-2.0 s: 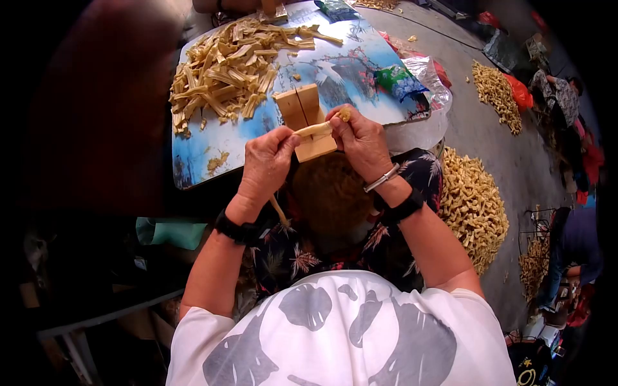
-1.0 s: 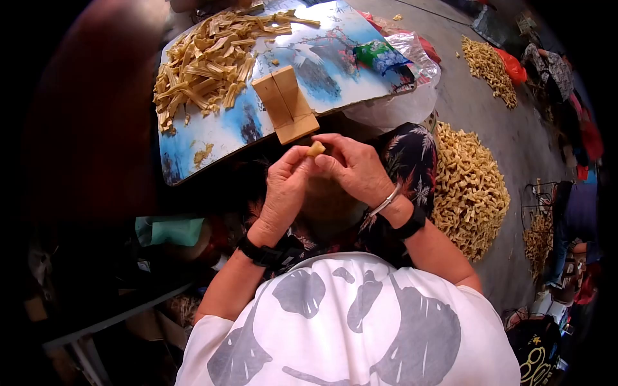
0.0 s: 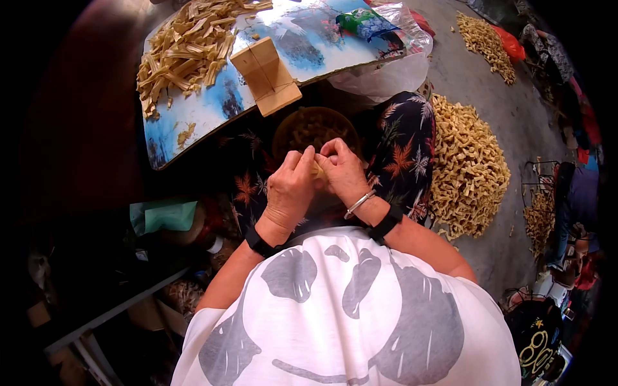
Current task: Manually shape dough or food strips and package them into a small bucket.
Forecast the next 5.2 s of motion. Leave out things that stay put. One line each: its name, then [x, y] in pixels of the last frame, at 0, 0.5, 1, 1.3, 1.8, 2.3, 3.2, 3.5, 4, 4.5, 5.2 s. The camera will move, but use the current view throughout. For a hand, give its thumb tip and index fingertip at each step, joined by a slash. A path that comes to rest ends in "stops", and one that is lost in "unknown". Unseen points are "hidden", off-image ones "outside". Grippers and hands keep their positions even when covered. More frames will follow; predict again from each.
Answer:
pale yellow food strip: [317, 169] [307, 164] [305, 151] [303, 157] [297, 147] [311, 136] [269, 63] [300, 68] hidden hidden hidden
left hand: [314, 175]/[314, 150] [303, 170]/[307, 152] [305, 161]/[307, 157] [289, 156]/[292, 156] [310, 162]/[315, 162] [303, 162]/[306, 173] [246, 72]/[244, 76] [218, 85]/[231, 79] [172, 81]/[176, 71] [248, 141]/[250, 130] [249, 141]/[252, 131]
right hand: [318, 153]/[318, 157] [314, 160]/[305, 162] [305, 157]/[306, 159] [317, 161]/[321, 158] [302, 150]/[300, 134] [302, 152]/[304, 151] [275, 58]/[278, 54] [303, 72]/[292, 75] [361, 119]/[356, 108] [409, 120]/[399, 123] [384, 126]/[379, 130]

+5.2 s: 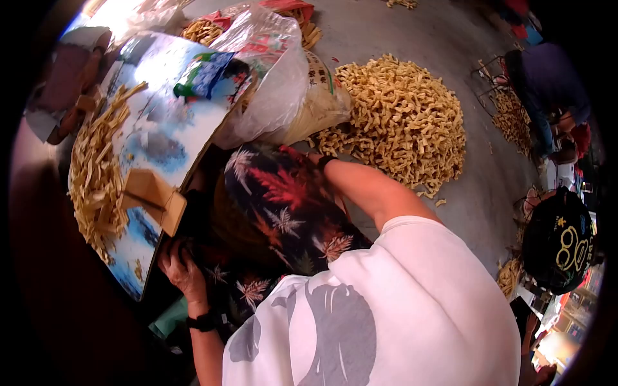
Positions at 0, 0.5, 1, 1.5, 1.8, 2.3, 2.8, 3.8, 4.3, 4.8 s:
yellow plastic bucket: [227, 207] [297, 182] [324, 163] [347, 155] [339, 168] [290, 299] [366, 240] [461, 216] [506, 177] [468, 89]
left hand: [182, 249]/[178, 240] [181, 253]/[176, 244] [182, 252]/[178, 243] [182, 248]/[178, 240] [181, 256]/[177, 248] [180, 262]/[176, 255] [179, 263]/[177, 256] [184, 251]/[182, 242] [182, 248]/[179, 236] [187, 237]/[183, 228]
right hand: [298, 142]/[296, 148] [384, 133]/[380, 138] [405, 150]/[399, 152] [414, 162]/[407, 164] [418, 161]/[410, 162] [410, 150]/[396, 149] [283, 180]/[284, 176] [429, 184]/[429, 174] [518, 172]/[518, 172] [416, 104]/[426, 98]

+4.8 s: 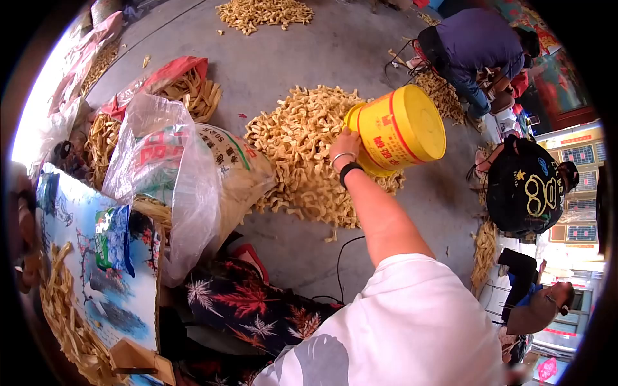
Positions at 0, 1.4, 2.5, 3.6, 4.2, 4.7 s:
yellow plastic bucket: [396, 129] [414, 209] [441, 186] [437, 157] [425, 126] [420, 104]
right hand: [338, 144]/[348, 132] [427, 206]/[427, 207] [437, 169]/[442, 168] [422, 130]/[426, 129] [398, 113]/[417, 112] [393, 121]/[413, 107]

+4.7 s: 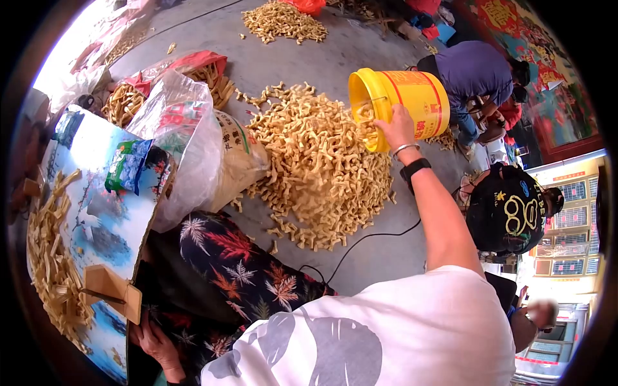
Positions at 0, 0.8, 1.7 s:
yellow plastic bucket: [398, 109] [439, 113] [270, 221]
left hand: [149, 323]/[143, 312] [149, 328]/[144, 317] [151, 335]/[146, 326]
right hand: [375, 121]/[392, 111] [429, 119]/[449, 117] [304, 133]/[292, 129]

